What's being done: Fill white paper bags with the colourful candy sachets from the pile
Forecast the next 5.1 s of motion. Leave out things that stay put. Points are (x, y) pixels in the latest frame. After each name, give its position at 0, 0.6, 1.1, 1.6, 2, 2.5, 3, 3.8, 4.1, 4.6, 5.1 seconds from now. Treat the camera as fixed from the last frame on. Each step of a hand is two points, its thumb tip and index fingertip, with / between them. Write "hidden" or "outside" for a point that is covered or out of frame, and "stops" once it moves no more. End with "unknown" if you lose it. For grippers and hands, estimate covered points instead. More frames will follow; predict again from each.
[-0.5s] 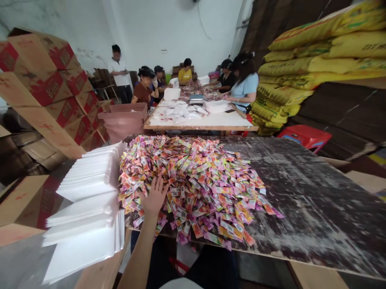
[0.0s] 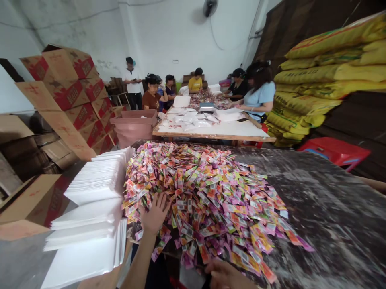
pile of colourful candy sachets: (202, 197) (203, 196) (201, 198) (194, 194) (184, 191) (177, 186) (176, 182) (202, 191) (194, 188) (183, 182) (181, 182)
left hand: (140, 203)/(156, 191) (144, 211)/(161, 201) (140, 221)/(159, 211) (156, 241)/(157, 234) (188, 249)/(178, 222) (202, 239)/(199, 213) (217, 230)/(212, 206) (187, 199)/(206, 203) (188, 205)/(195, 205) (199, 212)/(200, 208) (209, 199)/(204, 182)

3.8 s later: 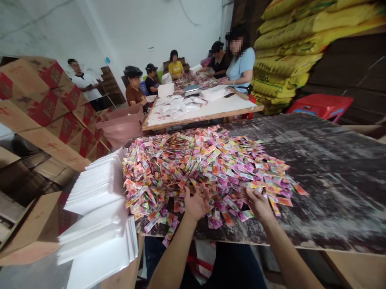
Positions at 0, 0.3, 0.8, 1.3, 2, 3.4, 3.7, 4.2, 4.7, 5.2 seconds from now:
stack of white paper bags: (100, 217) (100, 217) (100, 217) (100, 217) (100, 217) (100, 217) (100, 217) (100, 217) (98, 217) (78, 216)
pile of colourful candy sachets: (202, 175) (195, 174) (183, 171) (184, 170) (180, 166) (212, 173) (215, 173) (219, 173) (212, 177) (201, 176)
left hand: (186, 186)/(205, 185) (187, 191)/(195, 190) (201, 195)/(202, 191) (207, 181)/(200, 166) (226, 169)/(224, 159) (201, 182)/(197, 163) (202, 172)/(199, 167) (202, 193)/(202, 178) (115, 270)/(88, 278) (90, 279)/(99, 272)
right hand: (246, 189)/(246, 190) (234, 197)/(233, 197) (221, 194)/(219, 189) (229, 178)/(241, 163) (247, 168)/(245, 155) (259, 177)/(254, 168) (265, 178)/(265, 162) (237, 194)/(227, 177) (219, 191)/(219, 181) (149, 228)/(141, 206)

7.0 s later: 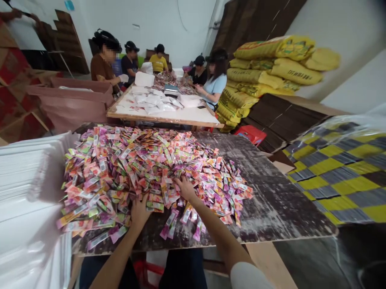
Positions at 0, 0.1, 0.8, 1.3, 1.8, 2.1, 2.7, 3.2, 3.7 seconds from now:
pile of colourful candy sachets: (154, 178) (152, 179) (177, 179) (179, 180) (168, 180) (166, 181) (164, 175) (162, 177) (167, 172)
left hand: (150, 208)/(146, 194) (152, 204)/(149, 194) (171, 190)/(167, 171) (178, 196)/(150, 166) (164, 213)/(156, 195) (162, 203)/(161, 197) (164, 190)/(161, 182) (167, 168)/(163, 161) (134, 227)/(114, 208)
right hand: (180, 189)/(175, 179) (182, 186)/(177, 177) (187, 184)/(184, 164) (184, 184)/(198, 164) (187, 204)/(187, 193) (197, 187)/(196, 179) unknown

